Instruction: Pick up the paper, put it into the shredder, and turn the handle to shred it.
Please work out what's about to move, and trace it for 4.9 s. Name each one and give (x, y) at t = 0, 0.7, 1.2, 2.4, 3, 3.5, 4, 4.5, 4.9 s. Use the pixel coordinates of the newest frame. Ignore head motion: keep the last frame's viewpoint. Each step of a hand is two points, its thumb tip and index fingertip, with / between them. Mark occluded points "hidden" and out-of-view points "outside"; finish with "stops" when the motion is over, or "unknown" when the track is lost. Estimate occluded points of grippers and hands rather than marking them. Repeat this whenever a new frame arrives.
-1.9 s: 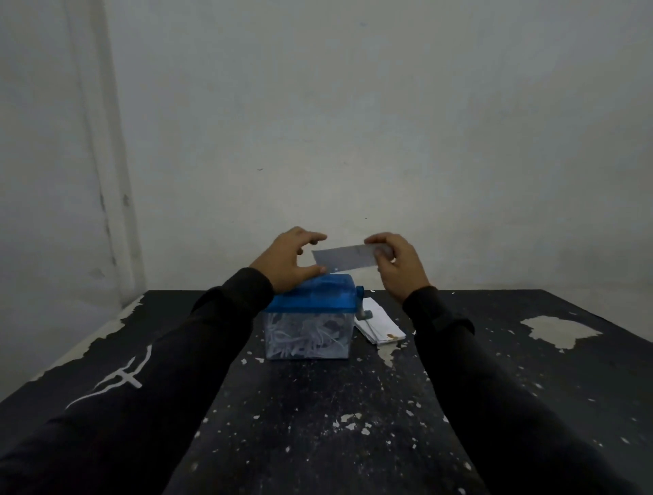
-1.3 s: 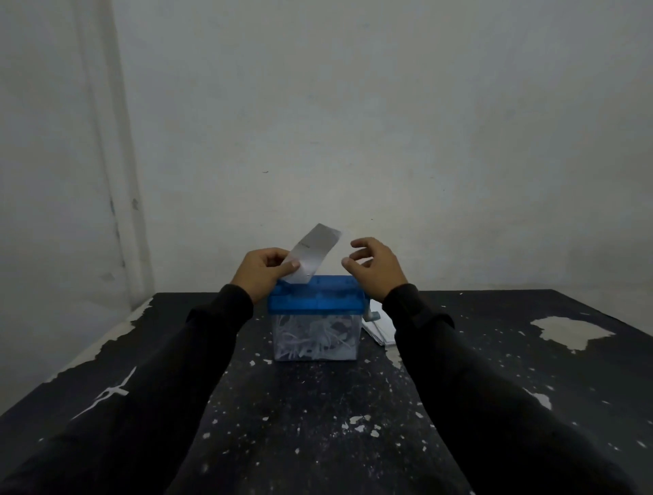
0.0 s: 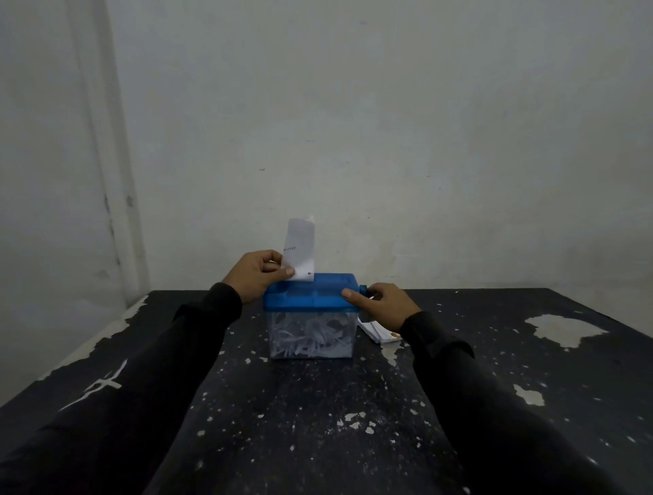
white paper slip with small marks: (300, 249) (300, 250) (309, 248) (306, 247) (303, 249) (306, 254) (308, 261) (310, 266) (310, 268)
grey shredder crank handle: (364, 312) (364, 312) hidden (370, 277) (365, 273) (368, 289) (374, 286) (365, 278) (368, 283)
left hand: (291, 271)/(287, 270) (294, 270)/(288, 271) (300, 273)/(291, 284) (290, 272)/(290, 276) (295, 273)/(293, 276) (320, 296)/(305, 275) (320, 297)/(311, 280) stops
right hand: (344, 291)/(367, 309) (343, 292)/(367, 313) (346, 294)/(365, 288) (366, 271)/(370, 286) (359, 255)/(364, 277) (373, 284)/(370, 296) (384, 283)/(385, 296) (369, 258)/(367, 261) (369, 269)/(365, 272)

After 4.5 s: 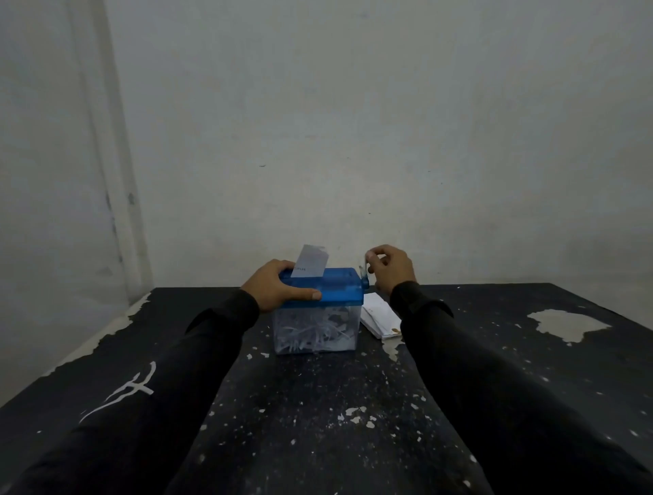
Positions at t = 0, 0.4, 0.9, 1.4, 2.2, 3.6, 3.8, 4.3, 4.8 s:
white paper slip with brown stain: (385, 316) (385, 316) (385, 316) (385, 316) (385, 316) (385, 316) (388, 314) (399, 301) (375, 249)
grey shredder crank handle: (365, 274) (369, 279) (369, 306) (369, 268) (374, 298) (373, 308) stops
left hand: (320, 293)/(309, 278) (321, 294)/(310, 277) (323, 295)/(310, 277) (323, 295)/(303, 269) (323, 296)/(303, 271) (323, 296)/(306, 270) (322, 297)/(306, 270) (321, 296)/(305, 270) (319, 280)/(304, 260)
right hand: (370, 253)/(367, 256) (370, 264)/(366, 268) (378, 299)/(383, 320) (376, 250)/(371, 267) (380, 294)/(385, 316) (388, 289)/(393, 314) (380, 323)/(400, 329) (405, 311)/(410, 311) (395, 260)/(395, 245)

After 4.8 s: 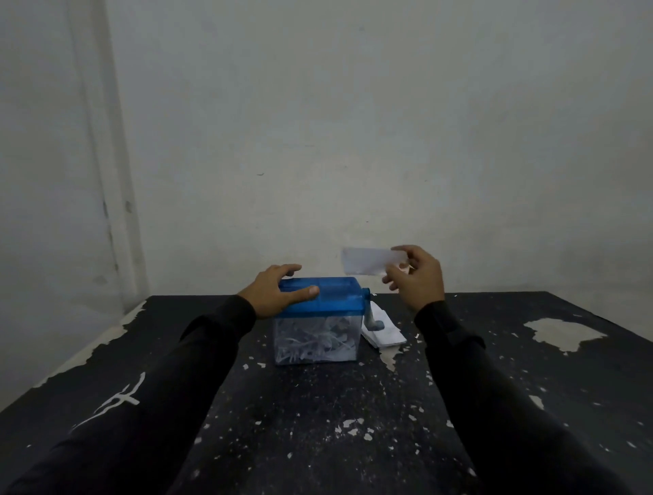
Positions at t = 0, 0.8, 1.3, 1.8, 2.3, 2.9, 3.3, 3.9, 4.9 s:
white paper slip with brown stain: (373, 261) (304, 249) (303, 253) (303, 254) (302, 258) (302, 265) (304, 269) (305, 274) (308, 283)
grey shredder crank handle: (371, 317) (371, 317) (371, 317) (371, 301) (372, 285) (371, 300) (376, 298) (368, 289) (367, 282)
left hand: (317, 289)/(301, 269) (294, 267)/(296, 270) (293, 274)/(291, 283) (300, 278)/(292, 284) (322, 283)/(308, 272) (319, 282)/(307, 273) (322, 283)/(308, 273) (322, 292)/(306, 280) (322, 292)/(308, 284)
right hand: (392, 269)/(392, 254) (343, 243)/(348, 239) (352, 290)/(359, 286) (349, 290)/(359, 278) (384, 272)/(385, 275) (372, 299)/(371, 313) (385, 291)/(388, 312) (367, 273)/(369, 282) (369, 261)/(373, 271)

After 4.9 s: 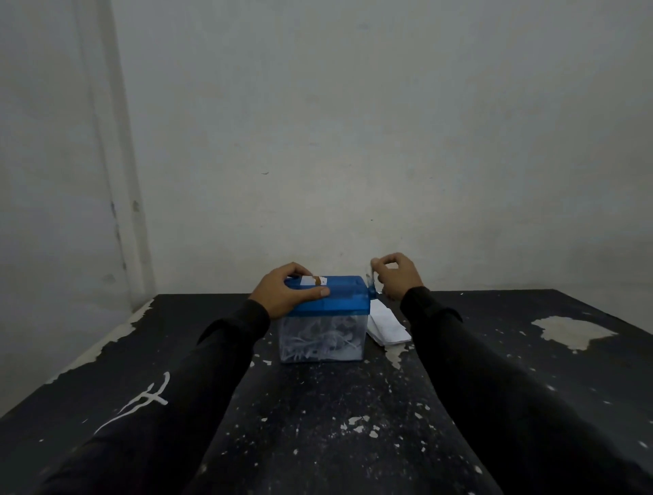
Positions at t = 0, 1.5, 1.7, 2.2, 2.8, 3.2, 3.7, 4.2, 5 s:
white paper slip with faint writing: (389, 322) (403, 310) (408, 302) (416, 304) (431, 315) (376, 258) (321, 249) (304, 249) (306, 255)
grey shredder crank handle: (372, 280) (381, 314) (381, 314) (381, 314) (381, 314) (381, 314) (381, 314) (381, 314) (373, 282)
left hand: (327, 290)/(313, 282) (326, 290)/(313, 281) (325, 290)/(313, 282) (326, 289)/(313, 281) (326, 290)/(314, 282) (328, 289)/(314, 274) (306, 267)/(307, 270) (298, 272)/(300, 276) (321, 290)/(309, 277)
right hand: (374, 259)/(378, 269) (407, 327)/(417, 334) (416, 319)/(418, 337) (423, 318)/(427, 328) (427, 317)/(436, 314) (408, 256)/(398, 253) (344, 237)/(347, 224) (380, 337)/(365, 287) (366, 256)/(374, 274)

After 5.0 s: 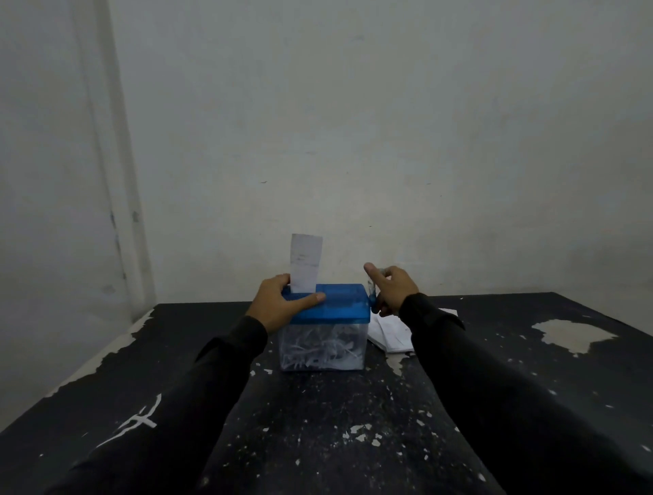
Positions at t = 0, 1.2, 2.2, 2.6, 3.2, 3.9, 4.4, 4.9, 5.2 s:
white paper slip with faint writing: (305, 263) (307, 279) (310, 288) (308, 291) hidden hidden hidden hidden hidden
white paper slip with dense text: (449, 312) (449, 312) (449, 312) (449, 312) (449, 312) (447, 326) (414, 293) (337, 259) (315, 253)
grey shredder crank handle: (372, 289) (374, 281) (374, 281) (376, 316) (383, 313) stops
left hand: (321, 297)/(309, 285) (326, 305)/(313, 289) (326, 305)/(309, 288) (326, 303)/(306, 282) (324, 303)/(306, 282) (325, 303)/(306, 282) (327, 302)/(308, 282) (338, 265)/(337, 278) (311, 273)/(313, 269)
right hand: (365, 262)/(374, 280) (384, 264)/(384, 269) (378, 258)/(383, 266) (379, 309)/(380, 329) (405, 300)/(406, 319) (446, 334)/(450, 330) (426, 297)/(423, 295) (355, 262)/(351, 255) (353, 271)/(343, 261)

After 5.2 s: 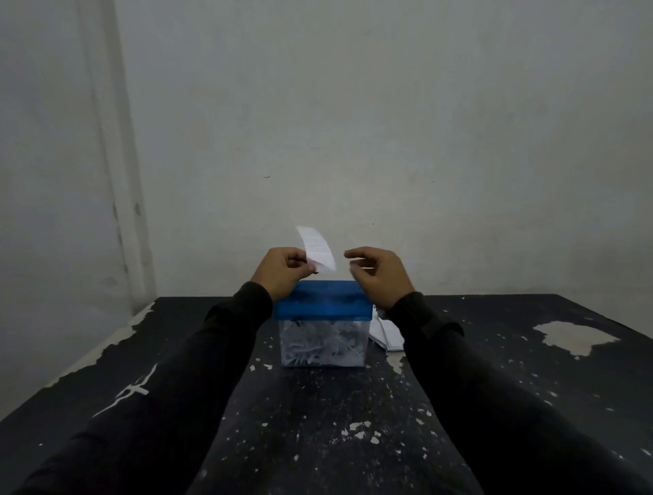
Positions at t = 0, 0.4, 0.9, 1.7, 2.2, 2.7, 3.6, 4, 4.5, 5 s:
white paper slip with dense text: (317, 249) (307, 255) (310, 255) (313, 258) (315, 266) (318, 270) (321, 277) (323, 281) (326, 284) (327, 287)
grey shredder crank handle: (384, 310) (384, 310) (386, 303) (380, 278) (377, 298) (382, 313) (379, 310) (383, 309) (377, 280) (382, 298)
left hand: (313, 269)/(315, 266) (298, 278)/(301, 278) (297, 281)/(296, 292) (299, 283)/(296, 287) (326, 298)/(309, 285) (329, 300)/(317, 283) stops
right hand: (355, 268)/(345, 258) (383, 329)/(373, 290) (375, 309)/(367, 291) (368, 272)/(378, 265) (380, 293)/(375, 304) (392, 313)/(393, 334) (379, 304)/(378, 322) (389, 306)/(391, 329) (379, 257)/(387, 262) (385, 284)/(383, 289)

